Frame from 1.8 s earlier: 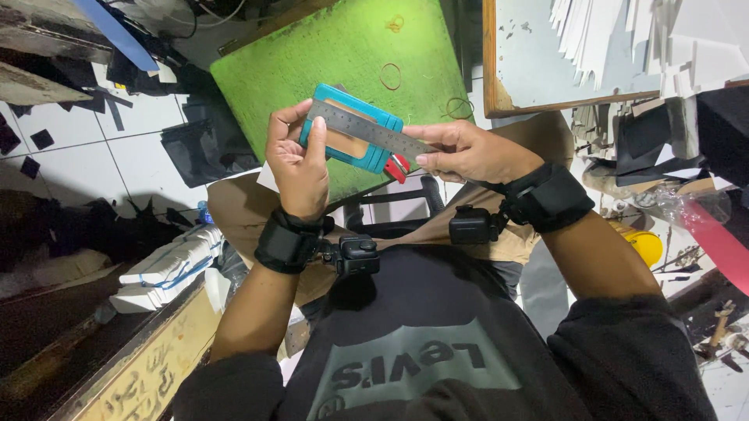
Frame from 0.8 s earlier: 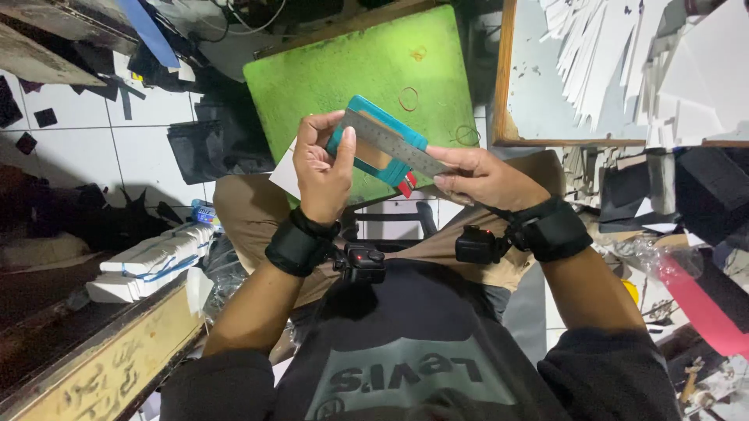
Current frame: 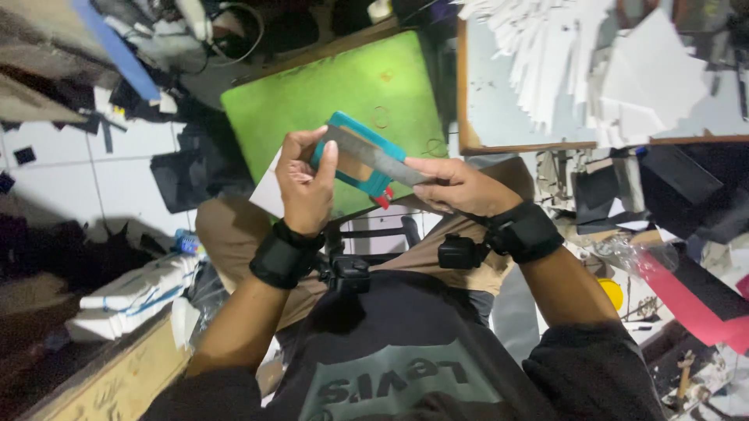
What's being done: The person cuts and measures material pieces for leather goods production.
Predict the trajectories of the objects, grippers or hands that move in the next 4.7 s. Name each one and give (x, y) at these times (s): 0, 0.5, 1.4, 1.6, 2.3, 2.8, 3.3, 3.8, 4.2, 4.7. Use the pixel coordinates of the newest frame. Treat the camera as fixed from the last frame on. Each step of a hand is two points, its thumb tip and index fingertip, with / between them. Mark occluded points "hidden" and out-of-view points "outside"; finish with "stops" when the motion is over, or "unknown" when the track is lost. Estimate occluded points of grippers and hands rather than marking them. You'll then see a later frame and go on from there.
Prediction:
teal card holder with tan window: (358, 153) (399, 142) (464, 99) stops
steel ruler: (390, 165) (427, 154) (486, 150) (449, 162) (347, 147) (347, 147) (335, 149) (338, 129) (357, 130) (381, 132)
rubber-banded stack of white cards: (268, 191) (268, 191) (268, 191) (268, 191) (271, 174) (276, 163) (281, 155) (280, 151) (283, 149) (294, 162)
left hand: (334, 147)/(326, 135) (378, 131)/(371, 108) (431, 101)/(430, 59) (368, 111)/(359, 79) (289, 187)/(260, 153) (285, 170)/(278, 160) (286, 165)/(280, 154) (285, 161)/(277, 152) (286, 159)/(278, 148) (292, 154)/(280, 141)
right hand: (421, 192)/(402, 160) (453, 186)/(439, 156) (496, 194)/(499, 166) (469, 203)/(469, 169) (383, 184)/(366, 146) (388, 184)/(366, 155) (380, 193)/(358, 167) (383, 180)/(368, 147) (388, 174)/(376, 146) (413, 178)/(410, 152)

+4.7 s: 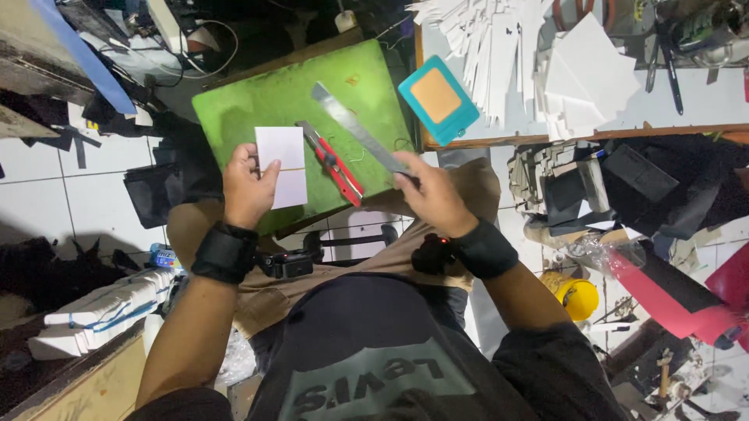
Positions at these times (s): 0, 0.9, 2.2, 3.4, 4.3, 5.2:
steel ruler: (365, 137) (446, 142) (439, 139) (331, 113) (336, 114) (329, 120)
rubber-banded stack of white cards: (281, 167) (286, 156) (286, 156) (281, 166) (275, 160) (264, 171)
left hand: (279, 160)/(267, 148) (371, 114)/(364, 78) (406, 100)/(401, 85) (288, 169)/(250, 158) (273, 164)/(251, 144) (259, 176)/(224, 144)
right hand: (396, 180)/(393, 156) (466, 188)/(473, 154) (463, 187)/(467, 156) (351, 158)/(347, 120) (364, 169)/(360, 137) (666, 116)/(695, 88)

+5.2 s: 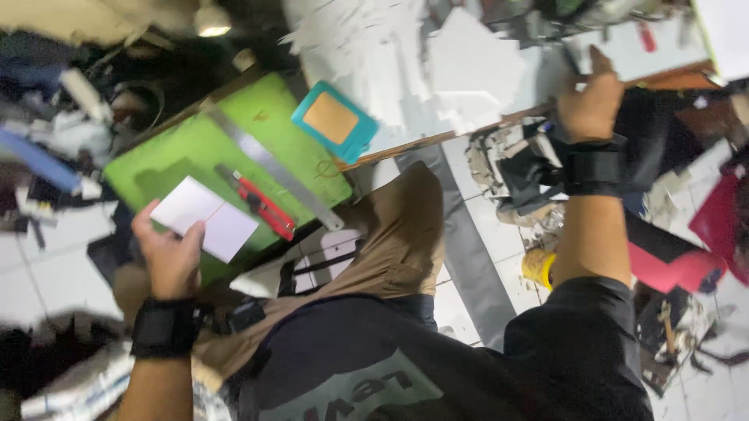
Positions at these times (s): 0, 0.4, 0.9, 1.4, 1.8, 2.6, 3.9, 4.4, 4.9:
steel ruler: (273, 166) (273, 166) (273, 166) (273, 166) (273, 166) (273, 166) (284, 198) (260, 210) (258, 209)
rubber-banded stack of white cards: (205, 219) (199, 219) (191, 210) (199, 210) (195, 220) (219, 206) (237, 214) stops
red utility knife: (255, 202) (255, 202) (255, 202) (255, 202) (251, 182) (292, 148) stops
black pen: (571, 58) (519, 46) (438, 116) (199, 222) (197, 215) (174, 219) (187, 220) (156, 235) (154, 239)
left hand: (200, 225)/(155, 202) (180, 223)/(153, 220) (180, 217)/(153, 214) (181, 218)/(158, 216) (175, 231)/(157, 222) (198, 219)/(184, 208) (217, 218)/(199, 206) (213, 210)/(199, 206) (214, 210)/(200, 211)
right hand: (576, 81)/(594, 51) (568, 76)/(568, 65) (541, 107)/(543, 102) (290, 209)/(282, 183) (278, 200)/(273, 184) (298, 186)/(292, 168) (336, 198)/(333, 187) (325, 219)/(298, 200) (335, 223)/(299, 201)

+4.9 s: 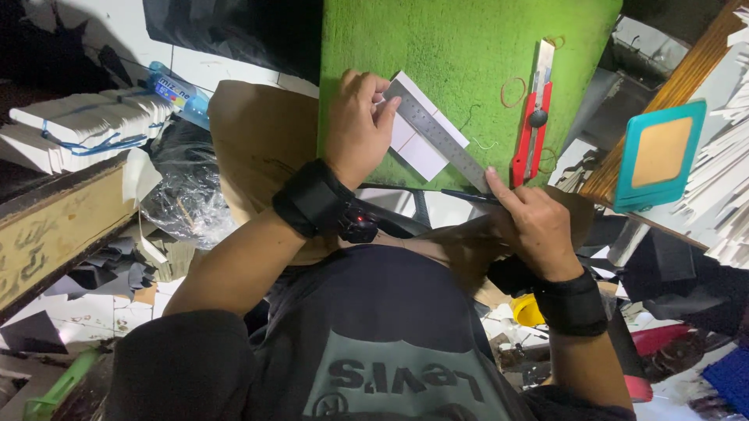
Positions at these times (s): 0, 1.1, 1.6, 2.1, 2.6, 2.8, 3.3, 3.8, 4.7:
steel ruler: (447, 145) (443, 144) (446, 148) (451, 146) (479, 153) (475, 151) (455, 144) stops
black pen: (480, 199) (481, 199) (484, 203) (485, 206) (540, 203) (567, 172) (530, 147) stops
right hand: (493, 215)/(487, 170) (491, 211)/(484, 170) (502, 217)/(494, 175) (502, 219)/(498, 178) (529, 192)/(524, 188) (525, 165)/(504, 169) (470, 144)/(477, 138) stops

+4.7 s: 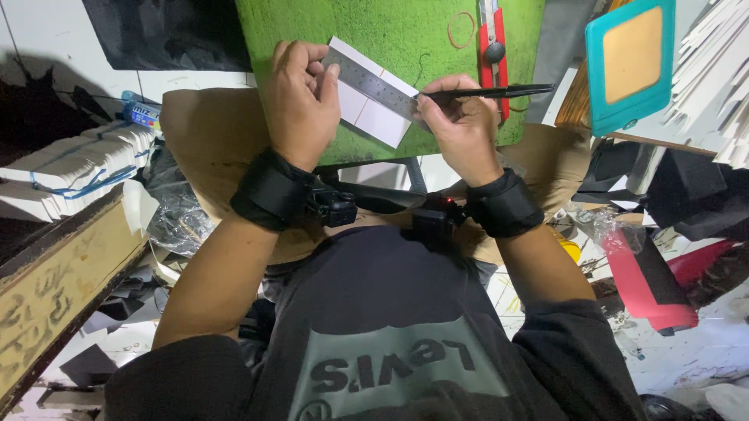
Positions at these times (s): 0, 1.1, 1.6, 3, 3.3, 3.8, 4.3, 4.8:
steel ruler: (399, 103) (398, 102) (397, 102) (431, 88) (414, 111) (398, 125) stops
rubber-banded stack of white cards: (369, 95) (369, 95) (369, 95) (369, 79) (376, 79) stops
black pen: (485, 94) (483, 95) (481, 98) (464, 154) (457, 164) (442, 166) stops
left hand: (335, 69)/(325, 57) (335, 68)/(324, 56) (335, 69)/(323, 57) (341, 109)/(312, 72) (345, 108)/(317, 77) (338, 107)/(318, 88) stops
right hand: (423, 99)/(427, 93) (421, 100)/(425, 94) (420, 100)/(426, 96) (456, 139)/(463, 109) (450, 146)/(452, 124) (437, 154)/(434, 131) stops

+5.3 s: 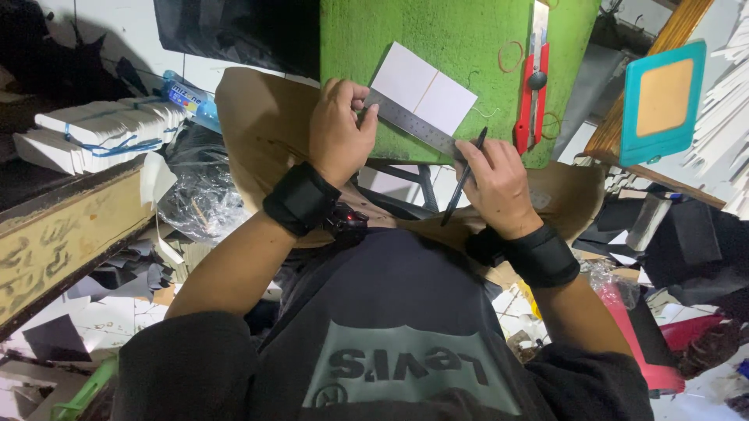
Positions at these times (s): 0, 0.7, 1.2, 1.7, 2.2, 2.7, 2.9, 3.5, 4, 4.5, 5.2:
black pen: (463, 177) (461, 177) (461, 177) (458, 176) (459, 174) (458, 174) (457, 175) (506, 129) (502, 121) stops
left hand: (374, 107)/(363, 94) (372, 109)/(361, 98) (374, 108)/(362, 98) (368, 100)/(360, 98) (370, 106)/(373, 93) (411, 117)/(391, 106) (415, 119)/(389, 103) (413, 115)/(388, 91) stops
right hand: (461, 165)/(461, 141) (462, 170)/(457, 141) (465, 165)/(456, 141) (464, 166)/(451, 140) (461, 162)/(450, 140) (466, 162)/(449, 140) (463, 163)/(447, 140) (451, 135)/(456, 124) (451, 126)/(454, 121) stops

